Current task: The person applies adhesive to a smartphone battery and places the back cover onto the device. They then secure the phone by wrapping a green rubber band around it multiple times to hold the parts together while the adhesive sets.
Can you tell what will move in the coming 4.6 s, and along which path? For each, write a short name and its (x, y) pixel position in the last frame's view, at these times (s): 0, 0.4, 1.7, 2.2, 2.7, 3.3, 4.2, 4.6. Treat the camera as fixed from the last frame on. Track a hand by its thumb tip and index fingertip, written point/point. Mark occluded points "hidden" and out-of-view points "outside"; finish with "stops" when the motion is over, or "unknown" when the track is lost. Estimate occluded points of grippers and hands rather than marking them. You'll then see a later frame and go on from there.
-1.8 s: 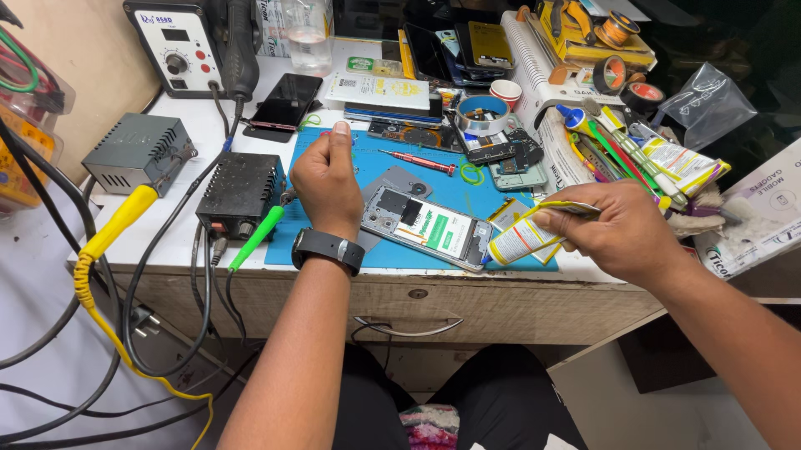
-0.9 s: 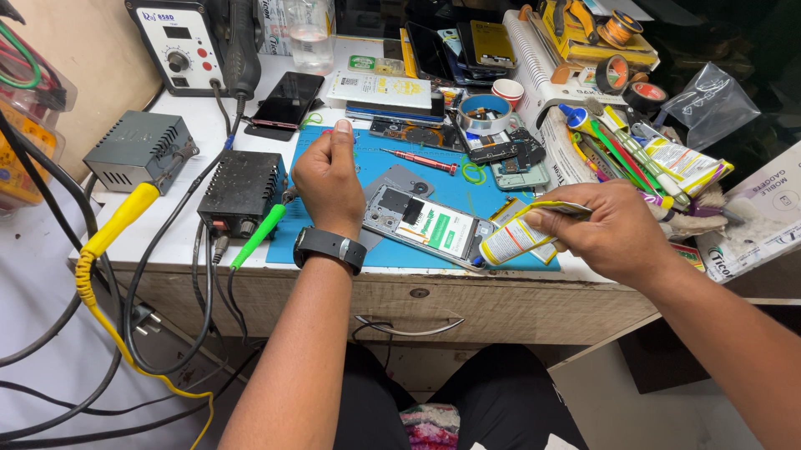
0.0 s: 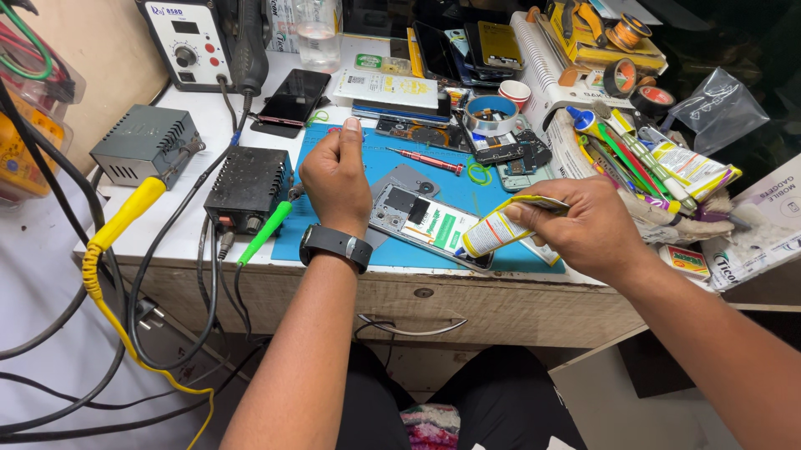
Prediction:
yellow and white glue tube: (501, 229) (491, 226) (463, 214) (456, 213) (445, 211) (433, 205) (412, 197) (404, 192)
right hand: (512, 215)/(509, 207) (502, 212)/(498, 205) (474, 200)/(470, 200) (465, 197)/(462, 196) (455, 195)/(451, 198) (443, 191)/(440, 194) (421, 180)/(417, 182) (414, 176)/(411, 177)

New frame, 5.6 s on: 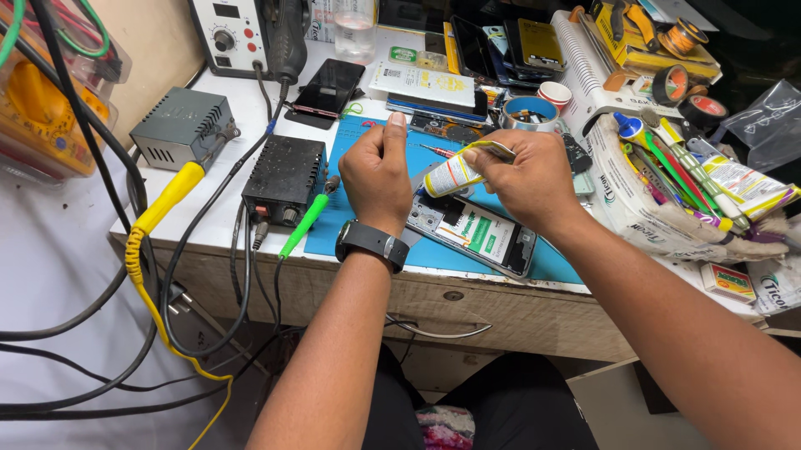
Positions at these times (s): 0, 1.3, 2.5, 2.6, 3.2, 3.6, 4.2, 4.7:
yellow and white glue tube: (457, 171) (497, 174) (562, 203) (568, 206) (601, 228) (570, 179) (555, 199) (552, 199)
left hand: (396, 114)/(401, 163) (395, 116)/(394, 167) (396, 119)/(395, 169) (396, 119)/(396, 169) (397, 119)/(395, 169) (439, 138)/(438, 173) (462, 164)/(441, 189) (461, 166)/(442, 193)
right hand: (467, 155)/(467, 159) (508, 159)/(507, 165) (575, 187)/(571, 186) (582, 190)/(578, 186) (623, 210)/(617, 207) (591, 174)/(576, 177) (571, 191)/(558, 194) (569, 191)/(555, 194)

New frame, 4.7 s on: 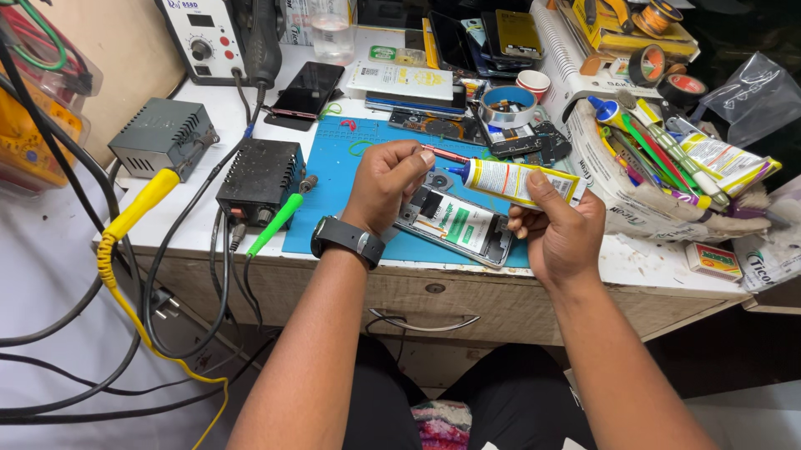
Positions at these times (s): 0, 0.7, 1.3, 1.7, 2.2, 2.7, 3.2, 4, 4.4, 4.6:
yellow and white glue tube: (519, 183) (518, 184) (510, 184) (511, 180) (554, 154) (646, 159) stops
phone back cover: (436, 179) (436, 179) (436, 179) (436, 179) (436, 179) (436, 179) (436, 179) (398, 239) (402, 243) (378, 254)
left hand: (430, 156)/(413, 183) (431, 157)/(421, 183) (448, 170)/(453, 172) (441, 158)/(447, 152) (441, 164)/(436, 132) (395, 133)/(399, 130) (395, 134)/(393, 123) (392, 244)/(369, 199) (391, 284)/(385, 245) (340, 296)/(357, 269)
right hand: (538, 173)/(526, 178) (536, 175)/(524, 181) (533, 178)/(511, 181) (535, 176)/(509, 183) (583, 162)/(564, 158) (663, 158)/(681, 133) (457, 265)/(485, 187) (470, 249)/(512, 179) stops

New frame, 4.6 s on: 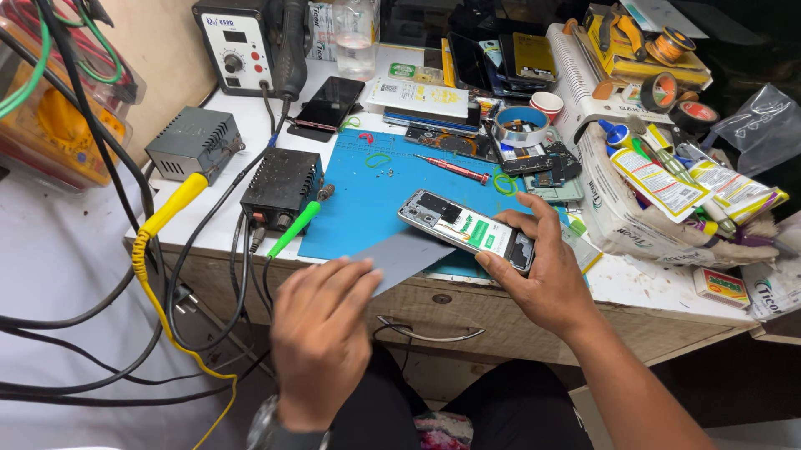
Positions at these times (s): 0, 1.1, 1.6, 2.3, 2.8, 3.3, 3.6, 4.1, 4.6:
smartphone: (466, 231) (445, 231) (445, 231) (445, 231) (445, 231) (453, 234) (461, 238) (453, 244) (453, 244)
phone back cover: (399, 256) (448, 237) (481, 218) (464, 191) (588, 142) (620, 142) (583, 149) (519, 147) (454, 224)
left hand: (355, 298)/(372, 273) (437, 309)/(427, 283) (475, 314)/(476, 253) (404, 250)/(391, 197) (410, 197)/(406, 160) (403, 256)/(382, 198) (410, 261)/(392, 204) (411, 225)/(398, 179) (402, 244)/(393, 166)
right hand: (483, 261)/(525, 197) (516, 249)/(513, 221) (463, 309)/(506, 222) (491, 255)/(521, 176) (564, 214)/(593, 164) (580, 209)/(604, 174) (556, 218)/(601, 175) (522, 233)/(536, 187) (490, 262)/(487, 223)

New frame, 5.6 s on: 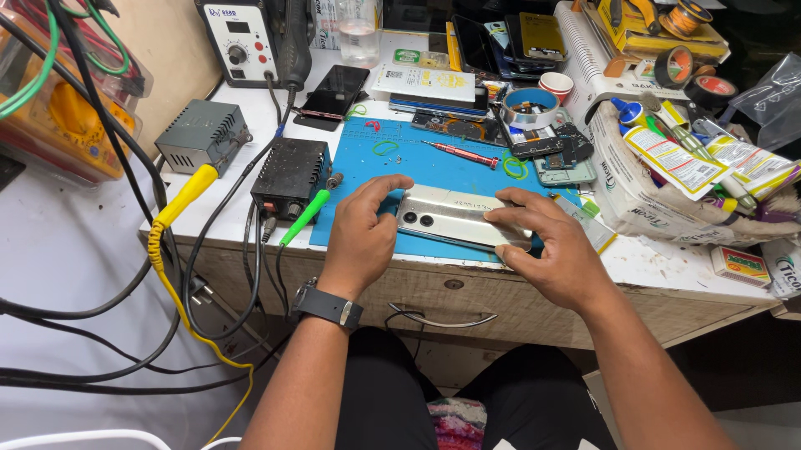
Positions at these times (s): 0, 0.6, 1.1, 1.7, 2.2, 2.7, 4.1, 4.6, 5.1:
left hand: (384, 217)/(408, 183) (392, 209)/(411, 194) (421, 218)/(425, 206) (423, 225)/(431, 208) (420, 225)/(441, 199) (425, 237)/(448, 198) (452, 233)/(444, 191) (451, 235)/(445, 195) (452, 233)/(445, 198)
right hand: (502, 252)/(489, 217) (500, 255)/(486, 219) (501, 256)/(485, 220) (497, 257)/(487, 220) (485, 262)/(472, 196) (488, 264)/(478, 207) (467, 244)/(478, 203) (501, 261)/(487, 212) (510, 256)/(515, 212)

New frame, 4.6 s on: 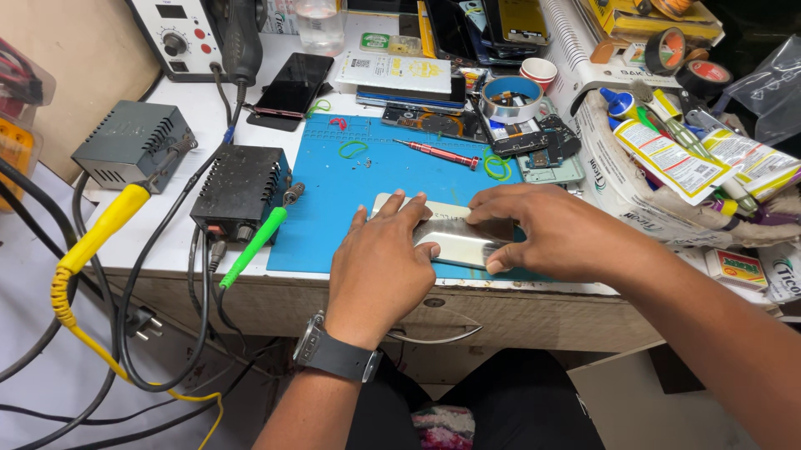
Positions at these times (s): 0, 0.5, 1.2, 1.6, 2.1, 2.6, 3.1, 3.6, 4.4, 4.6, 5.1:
smartphone: (447, 234) (447, 234) (447, 234) (439, 229) (438, 239) (438, 208) (470, 223) (441, 235) (421, 211) (427, 215) (424, 222)
phone back cover: (447, 231) (447, 230) (446, 231) (440, 228) (438, 238) (440, 205) hidden hidden hidden hidden hidden
green rubber band: (497, 167) (497, 167) (497, 167) (497, 167) (497, 167) (497, 167) (497, 167) (497, 167) (497, 164) (480, 185) (496, 203)
left hand: (432, 249)/(423, 202) (432, 247)/(423, 207) (430, 247)/(427, 214) (432, 248)/(429, 207) (425, 241)/(428, 197) (415, 215)/(416, 170) (409, 169)/(421, 177) (457, 220)/(467, 209) (432, 191)/(440, 180) (442, 199)/(449, 187) (440, 210)/(447, 197)
right hand: (488, 275)/(471, 219) (497, 269)/(500, 217) (493, 285)/(492, 251) (440, 304)/(440, 216) (452, 299)/(441, 233) (491, 238)/(471, 212) (512, 239)/(487, 229) (473, 261)/(450, 246) (498, 157)/(496, 162) (485, 176)/(479, 185) (541, 195)/(530, 215)

